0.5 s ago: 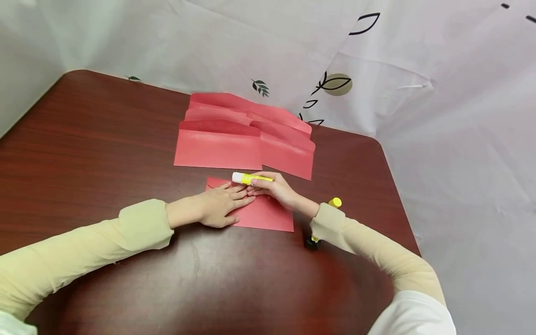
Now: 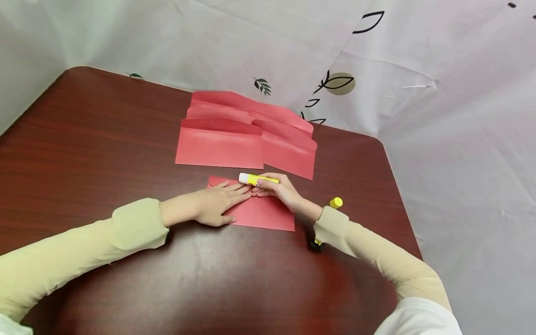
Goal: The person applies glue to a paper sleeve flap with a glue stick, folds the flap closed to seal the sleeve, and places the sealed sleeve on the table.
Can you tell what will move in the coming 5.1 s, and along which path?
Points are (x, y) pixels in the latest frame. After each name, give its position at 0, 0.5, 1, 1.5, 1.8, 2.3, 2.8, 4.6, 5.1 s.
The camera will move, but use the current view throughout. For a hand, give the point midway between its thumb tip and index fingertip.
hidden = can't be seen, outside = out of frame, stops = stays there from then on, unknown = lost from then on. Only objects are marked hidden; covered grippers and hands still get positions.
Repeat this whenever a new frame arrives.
yellow glue stick: (259, 181) (270, 182) (280, 181) (286, 181) (289, 181) (293, 181) (299, 180) (316, 189) (313, 191)
left hand: (237, 208) (226, 207) (219, 205) (209, 202) (205, 200) (211, 195) (212, 196) unknown
right hand: (251, 180) (262, 183) (273, 183) (279, 181) (283, 182) (286, 181) (291, 180) (314, 190) (311, 191)

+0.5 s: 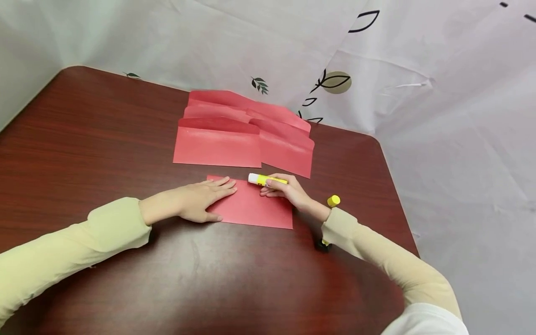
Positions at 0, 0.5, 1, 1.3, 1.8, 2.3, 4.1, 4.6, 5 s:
yellow glue stick: (268, 181) (278, 180) (284, 180) (287, 179) (291, 180) (296, 178) (313, 186) (311, 188) (314, 186)
left hand: (224, 205) (217, 203) (207, 201) (203, 199) (209, 193) (210, 194) unknown
right hand: (260, 182) (271, 181) (277, 179) (280, 180) (284, 180) (289, 178) (312, 187) stops

